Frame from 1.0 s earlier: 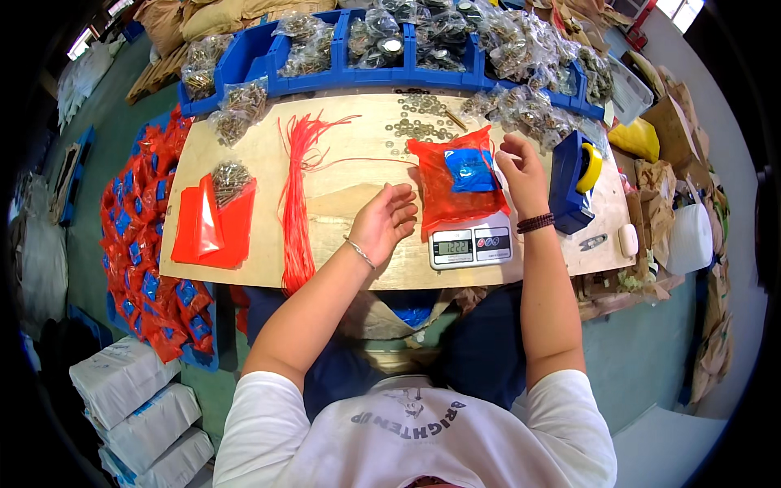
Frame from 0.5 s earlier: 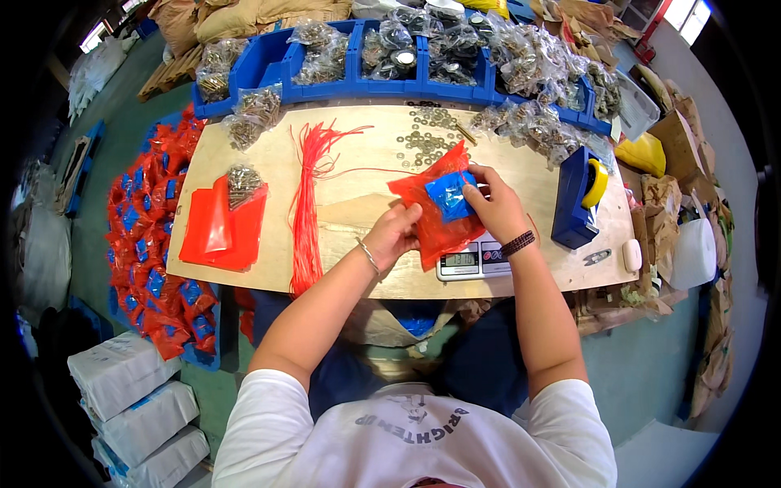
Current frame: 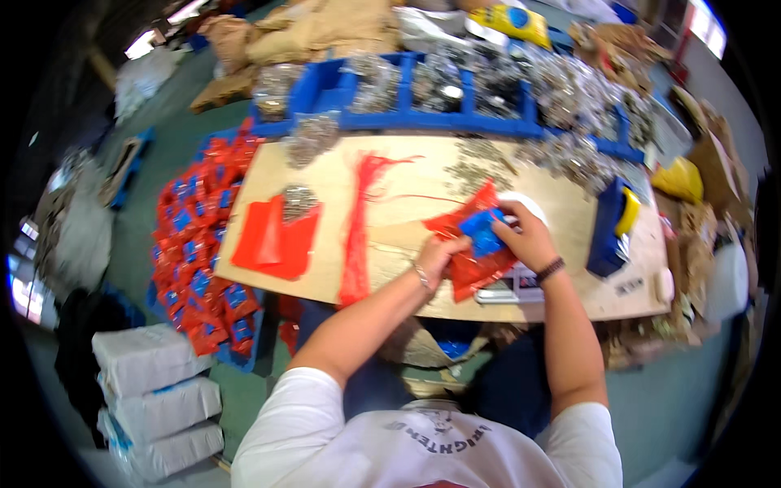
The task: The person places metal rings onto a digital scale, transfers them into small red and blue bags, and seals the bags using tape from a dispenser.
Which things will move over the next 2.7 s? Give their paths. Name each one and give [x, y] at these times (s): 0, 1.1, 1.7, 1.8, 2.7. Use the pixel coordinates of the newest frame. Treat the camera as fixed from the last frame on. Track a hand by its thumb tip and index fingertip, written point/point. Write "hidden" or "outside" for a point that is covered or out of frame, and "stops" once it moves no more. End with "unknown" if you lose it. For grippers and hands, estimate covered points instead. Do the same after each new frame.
left hand: [471, 240]/[473, 230] [186, 187]/[194, 191] [263, 263]/[268, 260] [262, 266]/[267, 262] [256, 322]/[262, 317]
right hand: [497, 226]/[501, 206] [520, 189]/[511, 188] [544, 219]/[537, 219] [548, 223]/[541, 222] [564, 287]/[559, 279]

